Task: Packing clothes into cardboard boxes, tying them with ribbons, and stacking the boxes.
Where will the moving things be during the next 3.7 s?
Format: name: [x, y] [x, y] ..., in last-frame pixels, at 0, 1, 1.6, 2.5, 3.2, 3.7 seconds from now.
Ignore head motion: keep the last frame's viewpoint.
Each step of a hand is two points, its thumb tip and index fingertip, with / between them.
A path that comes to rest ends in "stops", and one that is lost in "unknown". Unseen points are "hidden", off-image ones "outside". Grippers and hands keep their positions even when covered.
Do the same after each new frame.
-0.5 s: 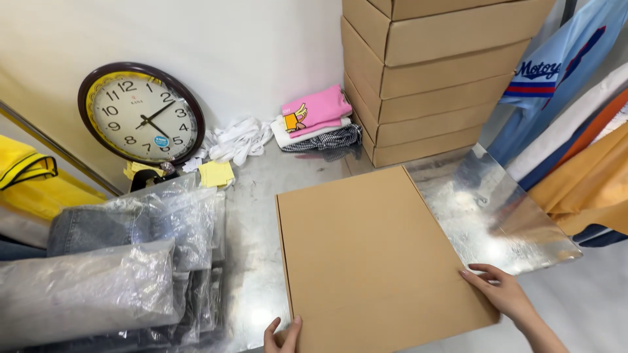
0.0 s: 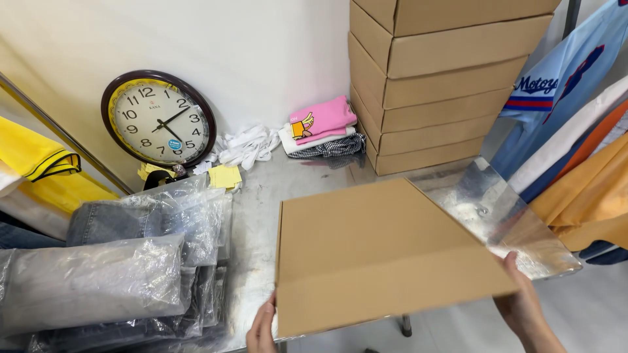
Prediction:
flat brown cardboard box: [383, 255] [356, 197] [367, 236] [365, 224] outside outside
left hand: [272, 307]/[276, 293] [241, 210]/[233, 195] [249, 268]/[238, 238] [281, 306]/[282, 291] outside outside
right hand: [511, 250]/[483, 252] [488, 150]/[455, 140] [485, 222]/[482, 188] [478, 269]/[468, 255] outside outside

